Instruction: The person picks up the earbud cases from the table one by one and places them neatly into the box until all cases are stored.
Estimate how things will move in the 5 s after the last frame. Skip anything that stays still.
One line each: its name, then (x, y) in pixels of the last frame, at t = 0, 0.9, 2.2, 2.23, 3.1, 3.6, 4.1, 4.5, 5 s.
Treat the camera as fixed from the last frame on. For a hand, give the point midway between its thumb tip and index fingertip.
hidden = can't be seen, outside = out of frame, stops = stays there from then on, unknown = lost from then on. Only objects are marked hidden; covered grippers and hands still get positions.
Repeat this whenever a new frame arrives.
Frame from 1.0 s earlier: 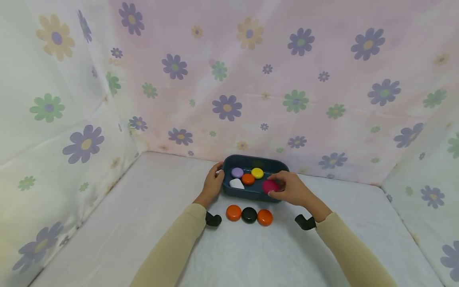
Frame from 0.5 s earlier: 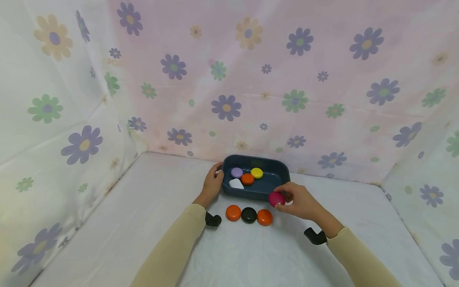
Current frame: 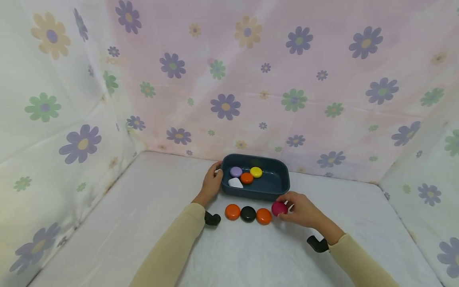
right hand: (272, 210) (272, 214) (267, 197) (266, 196) (252, 175) (247, 174) (243, 175) (241, 175) (240, 177)

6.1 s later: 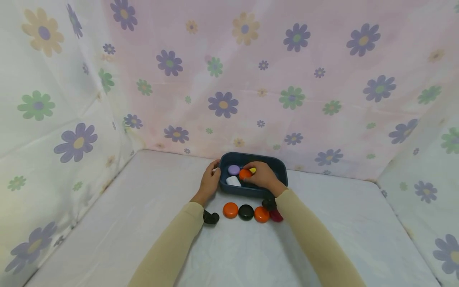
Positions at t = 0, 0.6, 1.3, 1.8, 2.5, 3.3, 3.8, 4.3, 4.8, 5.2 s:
round orange earbud case: (245, 175) (247, 176) (250, 183) (244, 196) (235, 220) (234, 228) stops
right hand: (239, 174) (242, 176) (244, 183) (237, 197) (227, 223) (226, 232) (224, 230) (223, 223) (225, 204) (228, 187)

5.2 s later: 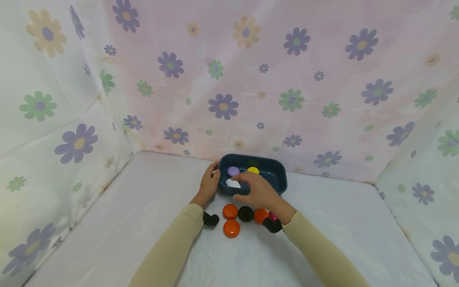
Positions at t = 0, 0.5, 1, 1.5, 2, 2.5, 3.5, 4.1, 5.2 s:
square white earbud case: (233, 183) (233, 183) (233, 183) (233, 183) (233, 183) (233, 183) (233, 181) (235, 178) (243, 188)
right hand: (228, 189) (230, 178) (229, 180) (228, 182) (227, 182) (227, 184) (226, 182) (228, 178) (235, 187)

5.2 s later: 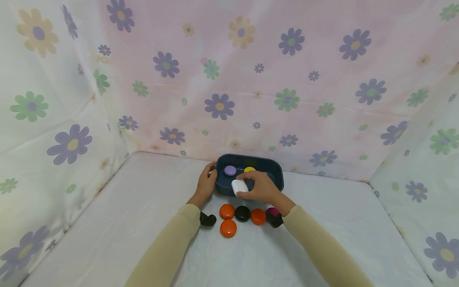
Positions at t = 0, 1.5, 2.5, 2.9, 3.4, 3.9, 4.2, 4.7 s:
square white earbud case: (240, 187) (245, 225) (245, 230) stops
right hand: (232, 187) (236, 227) (234, 231) (234, 231) (236, 218) (240, 197) (241, 187) (242, 175)

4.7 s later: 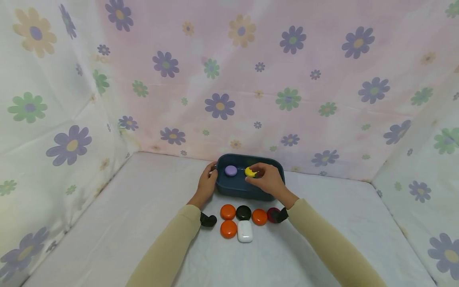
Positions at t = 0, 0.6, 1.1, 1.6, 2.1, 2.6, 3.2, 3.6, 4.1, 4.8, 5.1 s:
round yellow earbud case: (250, 171) (250, 171) (250, 172) (251, 172) (250, 172) (249, 171) (246, 168) (247, 170) (248, 173) (254, 180) (259, 187)
right hand: (243, 175) (244, 168) (245, 169) (245, 171) (245, 172) (244, 171) (240, 169) (241, 171) (243, 173) (249, 182) (254, 188)

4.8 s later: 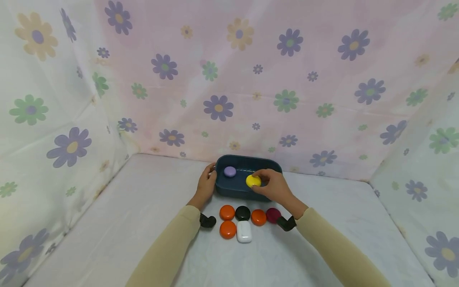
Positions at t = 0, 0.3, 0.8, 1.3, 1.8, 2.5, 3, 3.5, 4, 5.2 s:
round yellow earbud case: (253, 181) (258, 188) (265, 199) (263, 218) (264, 227) (263, 232) stops
right hand: (248, 182) (253, 189) (259, 201) (258, 220) (258, 229) (257, 234) (256, 236) (256, 235) (253, 225) (234, 186)

